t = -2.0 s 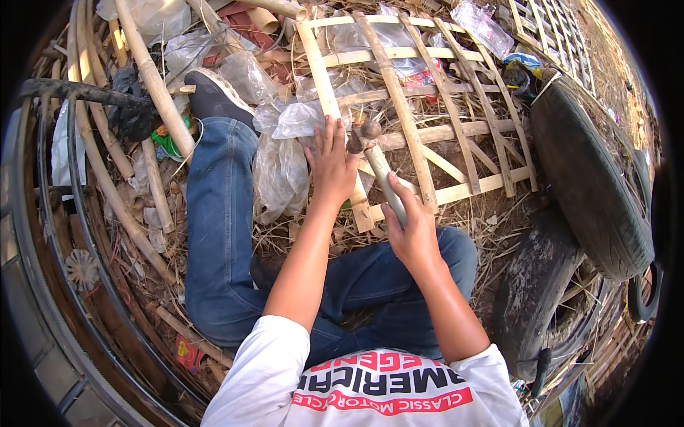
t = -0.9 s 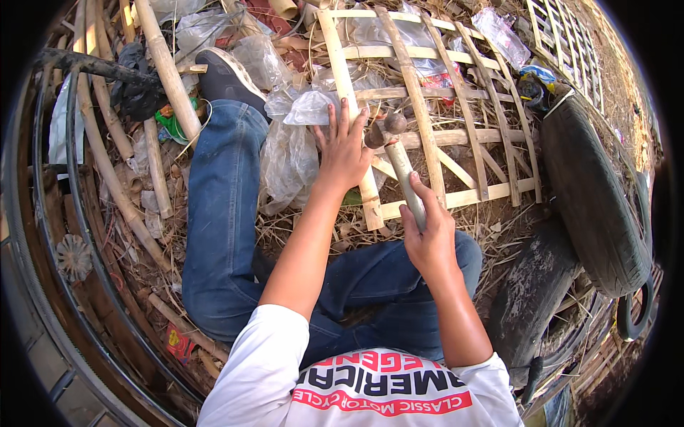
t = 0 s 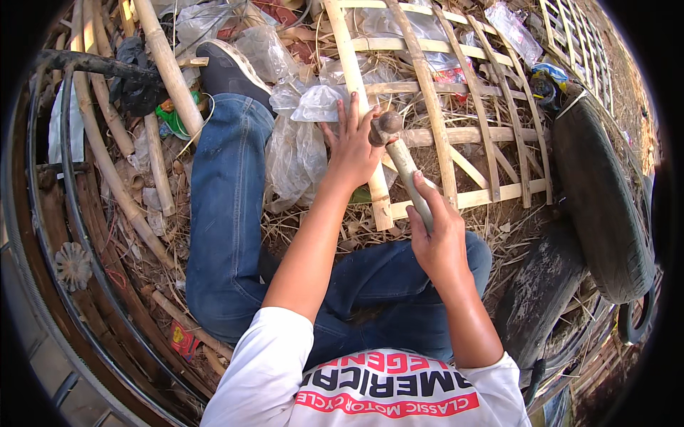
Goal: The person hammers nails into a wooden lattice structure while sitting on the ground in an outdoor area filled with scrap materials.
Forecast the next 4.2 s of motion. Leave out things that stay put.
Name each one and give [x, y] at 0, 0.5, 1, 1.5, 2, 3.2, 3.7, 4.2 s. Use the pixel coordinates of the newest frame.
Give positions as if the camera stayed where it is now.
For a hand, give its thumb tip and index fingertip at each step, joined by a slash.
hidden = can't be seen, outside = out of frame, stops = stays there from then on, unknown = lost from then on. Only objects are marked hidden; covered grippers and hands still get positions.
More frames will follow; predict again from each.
hammer with wooden handle: [405, 168] [406, 173] [408, 174] [428, 180] [413, 174] [411, 166] [419, 163] [425, 170]
left hand: [383, 143]/[375, 110] [384, 144]/[378, 110] [387, 144]/[378, 111] [390, 150]/[382, 113] [394, 149]/[382, 124] [396, 144]/[382, 127] stops
right hand: [416, 213]/[421, 176] [417, 215]/[420, 179] [418, 214]/[423, 181] [422, 210]/[435, 197] [410, 199]/[421, 183] [409, 189]/[420, 175] [420, 186]/[430, 174] [422, 190]/[430, 181]

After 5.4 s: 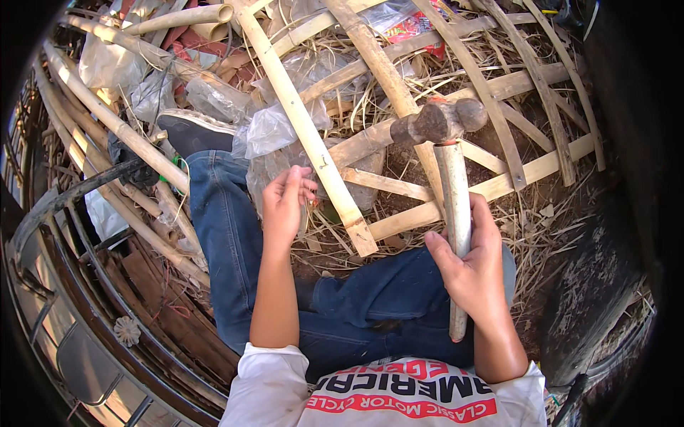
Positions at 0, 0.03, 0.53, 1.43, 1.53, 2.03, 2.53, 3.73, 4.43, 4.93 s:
hammer with wooden handle: [456, 203] [449, 199] [382, 202] [393, 203] stops
bamboo lattice panel with diagonal braces: [433, 83] [433, 83] [431, 80] [423, 85] [423, 85] [424, 87] [421, 88] [418, 87] [420, 88] [426, 89]
left hand: [301, 171]/[308, 170] [305, 168]/[312, 169] [317, 152]/[320, 167] [313, 150]/[316, 164] [316, 150]/[319, 163] [318, 159]/[320, 167] [318, 158]/[322, 164] [320, 165]/[318, 162] stops
right hand: [430, 235]/[448, 202] [424, 232]/[443, 200] [379, 232]/[385, 200] [378, 237]/[388, 198] [375, 238]/[384, 199] [377, 237]/[381, 197] [381, 238]/[382, 195] stops

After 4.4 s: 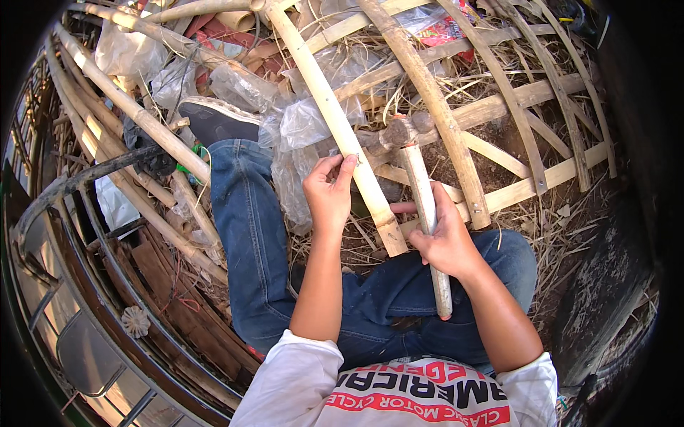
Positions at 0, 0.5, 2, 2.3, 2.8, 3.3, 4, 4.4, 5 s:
hammer with wooden handle: [422, 193] [421, 193] [424, 207] [403, 206] [409, 198] [405, 201] [416, 197] [416, 208] [414, 200]
bamboo lattice panel with diagonal braces: [458, 85] [462, 87] [444, 81] [445, 71] [438, 73] [434, 72] [434, 69] [429, 69] [423, 73]
left hand: [353, 157]/[349, 157] [351, 157]/[346, 152] [402, 202]/[356, 135] [408, 201]/[358, 133] [410, 198]/[364, 134] [415, 200]/[368, 132] [417, 199]/[363, 120] stops
right hand: [414, 234]/[414, 188] [414, 232]/[414, 186] [414, 222]/[426, 204] [401, 230]/[413, 207] [405, 223]/[417, 201] [404, 221]/[416, 203] [411, 220]/[425, 203] [409, 231]/[422, 213] [414, 218]/[427, 200]

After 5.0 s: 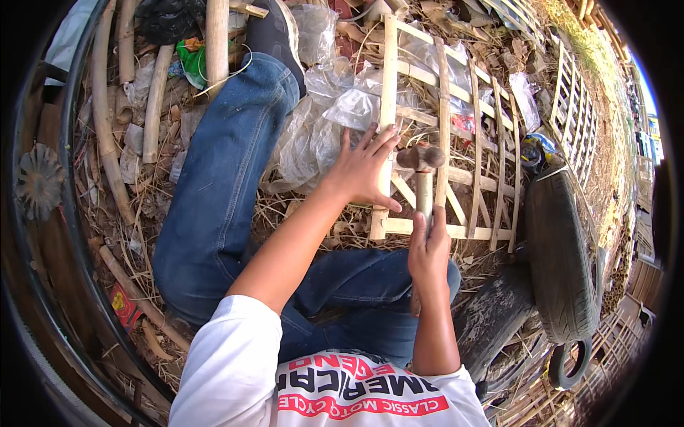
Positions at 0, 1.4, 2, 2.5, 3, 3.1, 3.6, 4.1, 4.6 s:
hammer with wooden handle: [424, 201] [438, 209] [435, 207] [442, 209] [420, 206] [418, 203] [427, 200] [411, 202] [445, 277]
left hand: [399, 208]/[397, 134] [395, 208]/[395, 132] [394, 209]/[395, 133] [394, 208]/[396, 132] [383, 205]/[395, 124] [384, 204]/[395, 124] [383, 205]/[392, 126] [379, 204]/[392, 126] [359, 137]/[353, 135]
right hand: [422, 212]/[429, 205] [423, 214]/[431, 207] [424, 211]/[429, 208] [427, 211]/[430, 211] [418, 213]/[422, 212] [418, 213]/[420, 211] [414, 211]/[421, 203] [410, 210]/[418, 205] [438, 285]/[441, 280]

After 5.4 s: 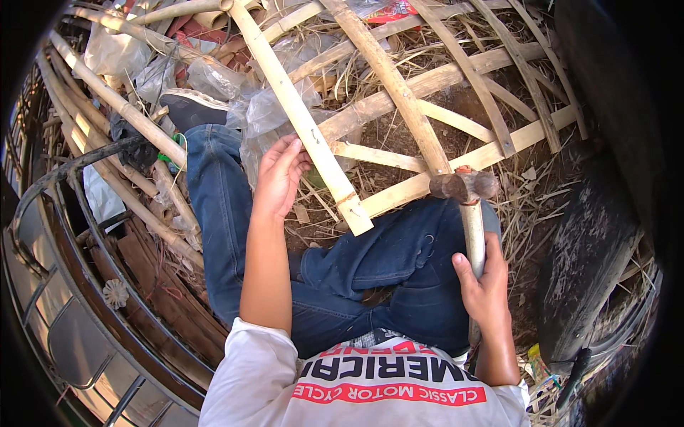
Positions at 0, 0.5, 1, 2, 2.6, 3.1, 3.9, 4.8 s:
hammer with wooden handle: [473, 237] [476, 238] [476, 237] [476, 235] [443, 230] [463, 230] [469, 229] [529, 245]
bamboo lattice panel with diagonal braces: [417, 59] [417, 59] [411, 58] [410, 59] [411, 54] [413, 53] [401, 43] [377, 37]
left hand: [296, 143]/[304, 137] [305, 148]/[315, 144] [300, 153]/[309, 141] [294, 147]/[303, 146] [313, 162]/[305, 143] [307, 159]/[304, 139] [312, 156]/[315, 167] [289, 140]/[299, 141]
right hand: [454, 255]/[472, 240] [455, 253]/[473, 240] [455, 253]/[474, 239] [455, 252]/[474, 238] [412, 255]/[440, 234] [425, 245]/[452, 234] [437, 242]/[460, 230] [518, 251]/[526, 246]

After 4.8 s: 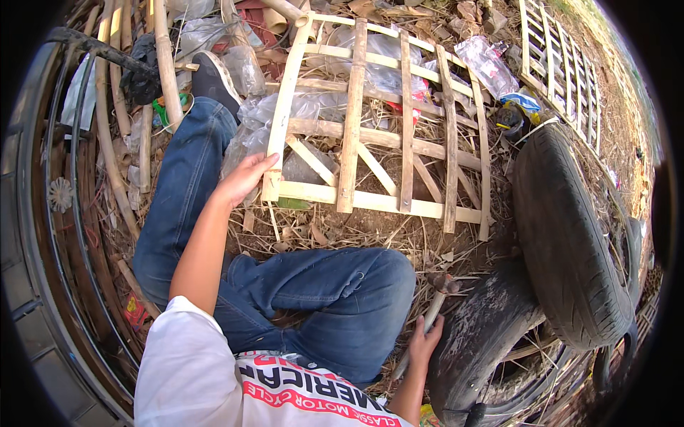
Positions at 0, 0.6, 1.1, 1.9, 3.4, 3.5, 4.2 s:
hammer with wooden handle: [432, 314] [430, 308] [425, 303] [418, 316] stops
left hand: [277, 155]/[280, 161] [268, 197]/[268, 177] [256, 222]/[252, 197] [258, 225]/[252, 200] [227, 192]/[232, 190] [225, 192]/[230, 190] [275, 211]/[275, 198]
right hand: [421, 315]/[429, 314] [421, 307]/[435, 303] [409, 313]/[434, 300] [365, 298]/[414, 288] [485, 388]/[508, 378] [496, 387]/[515, 377] [503, 348]/[508, 344]

